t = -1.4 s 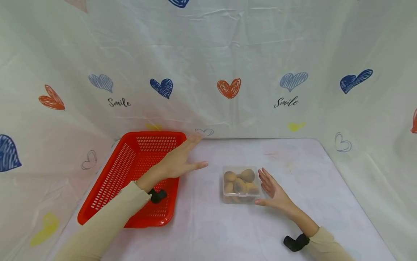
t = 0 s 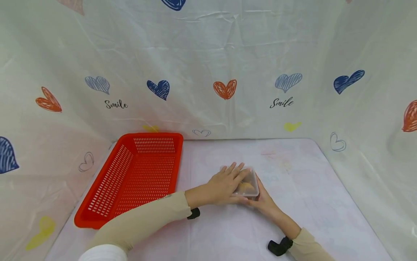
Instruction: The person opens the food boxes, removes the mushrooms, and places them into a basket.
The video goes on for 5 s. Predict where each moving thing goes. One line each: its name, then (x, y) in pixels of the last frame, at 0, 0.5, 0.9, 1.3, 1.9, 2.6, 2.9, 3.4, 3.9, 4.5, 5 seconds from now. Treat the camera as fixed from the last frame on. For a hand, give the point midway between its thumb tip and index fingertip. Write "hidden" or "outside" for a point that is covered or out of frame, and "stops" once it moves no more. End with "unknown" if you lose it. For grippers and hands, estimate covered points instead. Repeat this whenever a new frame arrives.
clear plastic hinged box lid: (239, 181) (239, 181) (239, 181) (239, 181) (239, 181) (239, 181) (238, 182) (238, 182) (240, 175) (237, 162) (236, 156)
left hand: (248, 186) (246, 189) (249, 192) (249, 193) (249, 191) (250, 191) (250, 192) (248, 193) (245, 183) (243, 160) (238, 145)

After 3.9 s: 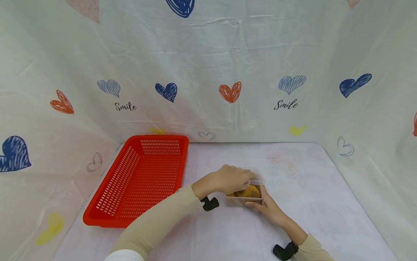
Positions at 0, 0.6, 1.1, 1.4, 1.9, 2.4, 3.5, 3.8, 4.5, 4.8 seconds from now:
clear plastic hinged box lid: (245, 175) (242, 163) (241, 157) stops
left hand: (251, 184) (249, 160) (243, 146) (237, 141) (230, 141) (224, 144) (223, 151) (223, 148) (226, 142) (235, 149)

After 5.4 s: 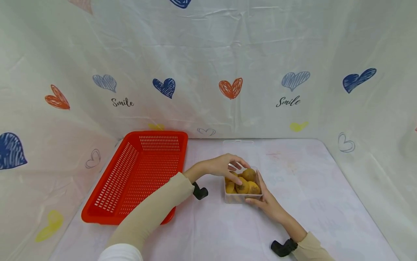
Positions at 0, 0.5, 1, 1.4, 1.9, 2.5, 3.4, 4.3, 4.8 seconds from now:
yellow-brown mushroom: (242, 186) (242, 186) (242, 186) (242, 186) (242, 185) (243, 181) (226, 170) (175, 160) (162, 160)
left hand: (244, 177) (243, 186) (242, 189) (242, 189) (242, 187) (242, 182) (224, 171) (173, 161) (159, 162)

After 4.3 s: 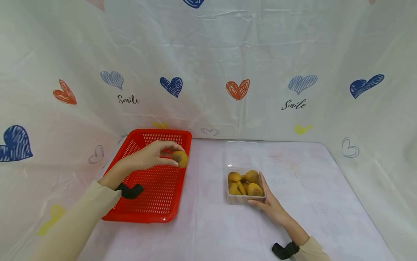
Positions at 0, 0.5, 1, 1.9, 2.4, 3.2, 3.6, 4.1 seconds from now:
yellow-brown mushroom: (180, 159) (167, 158) (165, 160) (166, 165) stops
left hand: (178, 160) (163, 160) (161, 162) (164, 166) (161, 166) (184, 143) (202, 144) (232, 163)

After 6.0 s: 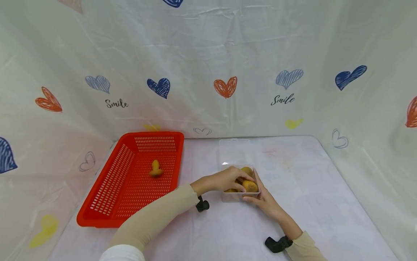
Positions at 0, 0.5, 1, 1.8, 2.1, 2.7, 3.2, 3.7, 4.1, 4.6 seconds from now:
yellow-brown mushroom: (250, 186) (249, 184) (247, 175) (209, 153) (192, 149) (168, 148) (165, 153) (164, 159) (165, 162) (166, 165)
left hand: (250, 189) (248, 185) (245, 176) (206, 154) (189, 149) (165, 148) (162, 155) (162, 161) (162, 164) (163, 168)

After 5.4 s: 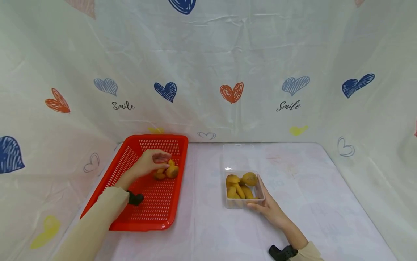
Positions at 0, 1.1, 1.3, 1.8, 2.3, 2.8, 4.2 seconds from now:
left hand: (166, 162) (213, 163) (222, 168) (235, 178) (236, 183) stops

